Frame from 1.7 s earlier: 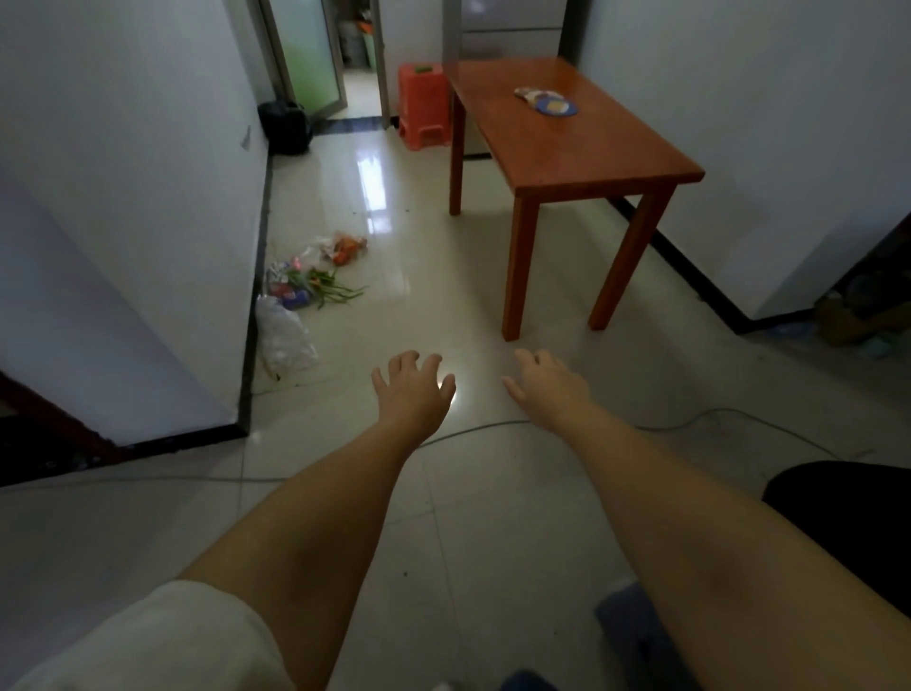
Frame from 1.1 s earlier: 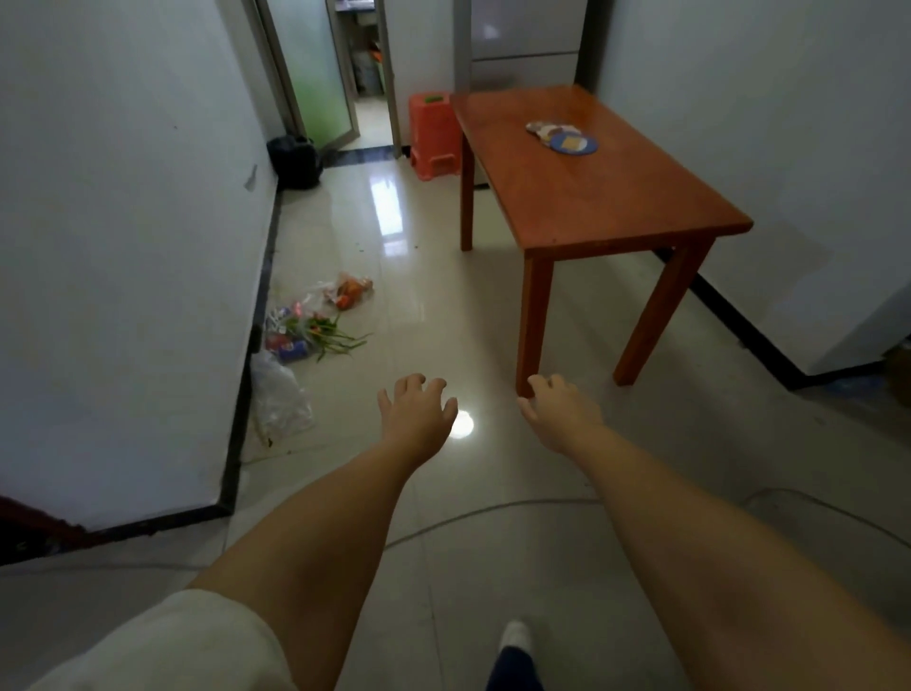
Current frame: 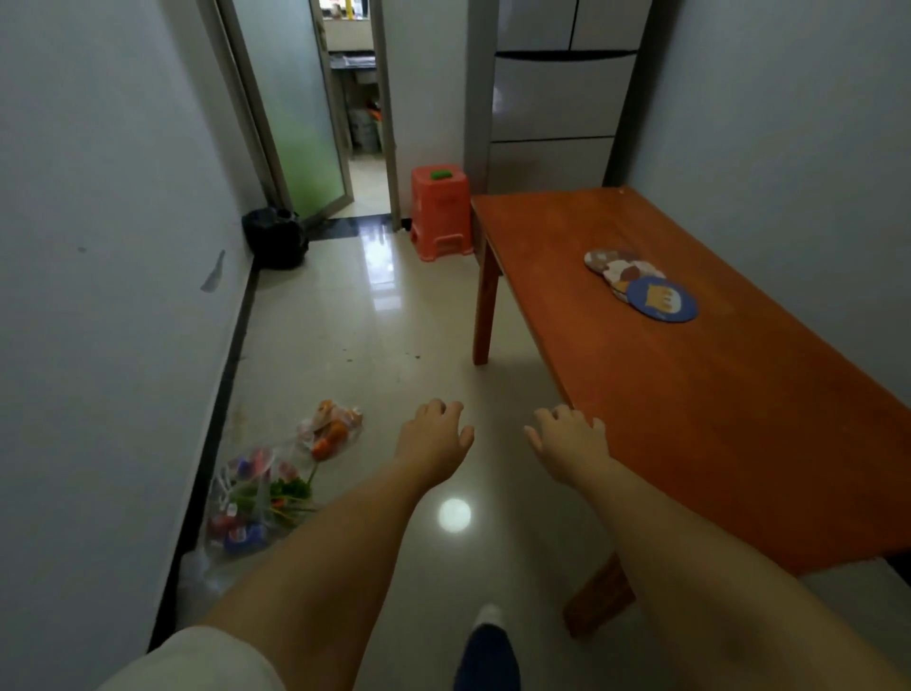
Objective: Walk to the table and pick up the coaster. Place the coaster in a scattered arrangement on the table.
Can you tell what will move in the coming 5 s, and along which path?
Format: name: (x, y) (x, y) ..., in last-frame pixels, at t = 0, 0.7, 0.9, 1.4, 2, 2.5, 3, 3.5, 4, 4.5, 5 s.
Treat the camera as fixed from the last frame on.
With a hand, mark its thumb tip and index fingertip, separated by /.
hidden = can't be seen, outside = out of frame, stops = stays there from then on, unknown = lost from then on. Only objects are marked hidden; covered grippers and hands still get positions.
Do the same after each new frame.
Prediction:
blue shiba dog coaster: (662, 299) (662, 299) (662, 299) (662, 299) (660, 297) (618, 251) (537, 228) stops
orange Meow cat coaster: (631, 275) (631, 275) (631, 275) (631, 275) (631, 275) (631, 275) (631, 275) (631, 275) (631, 275) (634, 279) (640, 290)
left hand: (470, 424)/(457, 403) (506, 258)/(500, 258) (526, 234)/(521, 233) (625, 265)/(625, 267) (640, 282)/(641, 270) (602, 241)/(595, 233) (528, 220)/(521, 211) (537, 220)/(535, 218) (613, 248)/(614, 253) (622, 261)/(625, 268) (630, 272)/(620, 258)
right hand: (530, 426)/(540, 421) (551, 275)/(560, 280) (572, 259)/(584, 267) (661, 296)/(675, 308) (688, 323)/(677, 323) (645, 269)/(642, 261) (558, 241)/(555, 235) (565, 242)/(572, 249) (652, 283)/(653, 294) (657, 301)/(647, 293) (669, 314)/(671, 320)

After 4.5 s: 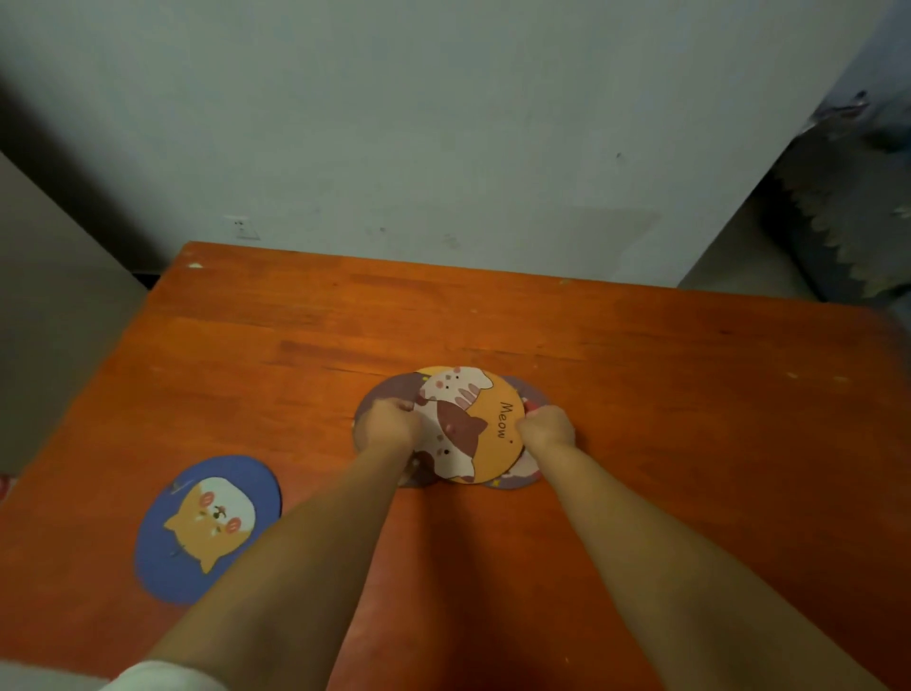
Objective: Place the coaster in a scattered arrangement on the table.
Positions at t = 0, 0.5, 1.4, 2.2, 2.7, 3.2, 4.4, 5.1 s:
orange Meow cat coaster: (468, 425) (582, 490) (748, 611) (758, 601) stops
brown bear and sun coaster: (401, 420) (401, 420) (401, 420) (401, 420) (413, 429) (494, 418) outside outside
left hand: (409, 411)/(424, 413) (512, 465)/(500, 482) (679, 570)/(667, 590) (442, 469)/(427, 454) (362, 410)/(357, 410) (444, 390)/(433, 398) outside outside
right hand: (526, 420)/(523, 435) (659, 483)/(652, 478) (813, 599)/(808, 601) (574, 448)/(576, 446) (462, 402)/(469, 416) (544, 403)/(551, 409) outside outside

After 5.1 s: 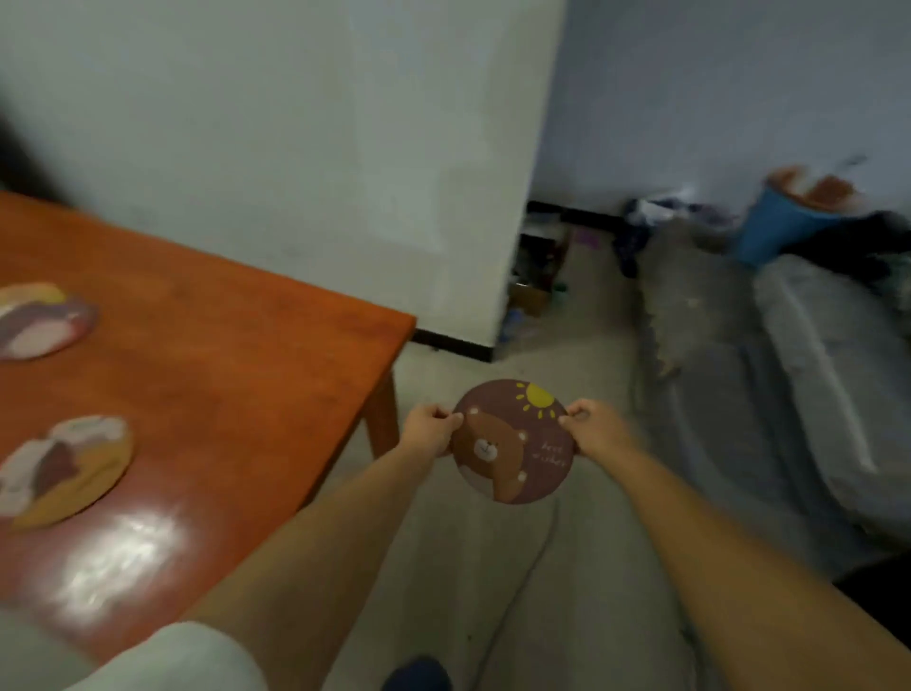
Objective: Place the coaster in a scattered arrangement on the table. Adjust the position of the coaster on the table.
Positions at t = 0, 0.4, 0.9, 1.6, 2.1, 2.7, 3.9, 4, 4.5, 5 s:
brown bear and sun coaster: (512, 440) (333, 396) (271, 412) (258, 413) stops
purple coaster with pink bear: (43, 329) (43, 329) (43, 329) (43, 329) (43, 329) (43, 329) (49, 320) (50, 320) (142, 298) (249, 299)
left hand: (459, 417)/(454, 426) (278, 406)/(274, 412) (219, 440)/(214, 442) (181, 398)/(175, 388) (284, 256)/(285, 261) (242, 244)/(247, 244) (65, 344)/(79, 365) (65, 343)/(81, 357) (168, 324)/(173, 310) (276, 326)/(279, 307)
right hand: (559, 421)/(562, 424) (363, 362)/(365, 362) (284, 376)/(289, 376) (276, 317)/(292, 318) (339, 211)/(350, 217) (277, 193)/(287, 200) (22, 311)/(19, 288) (21, 310)/(27, 298) (100, 300)/(101, 298) (214, 304)/(214, 309)

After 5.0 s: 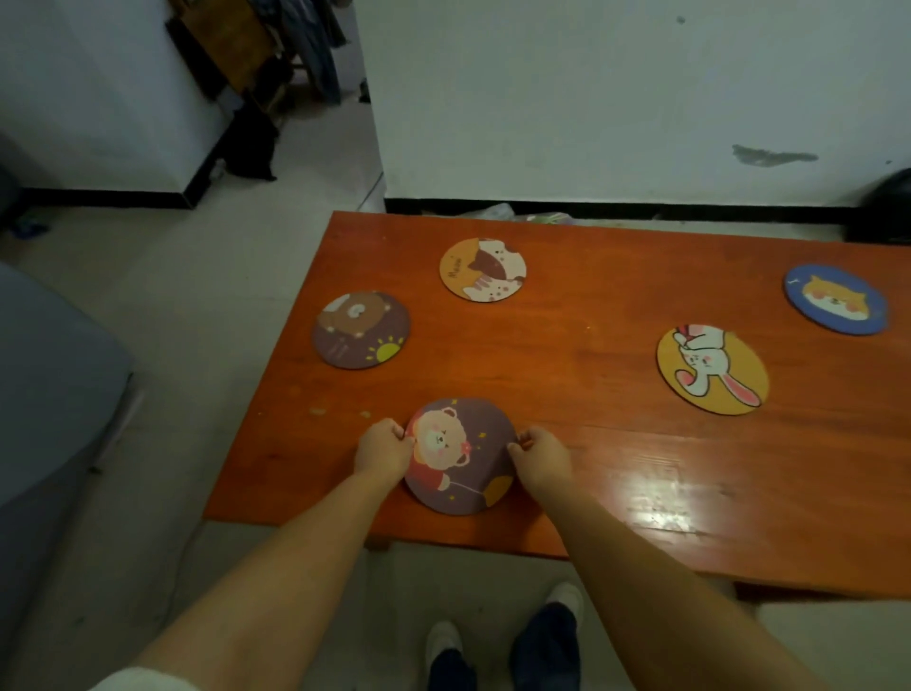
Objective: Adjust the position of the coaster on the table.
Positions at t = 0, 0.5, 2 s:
yellow rabbit coaster: (712, 369) (712, 369) (852, 441)
left hand: (408, 436)/(402, 443) (457, 401)/(449, 394) (785, 413)/(805, 414)
right hand: (508, 443)/(512, 447) (576, 417)/(586, 415) (910, 429)/outside

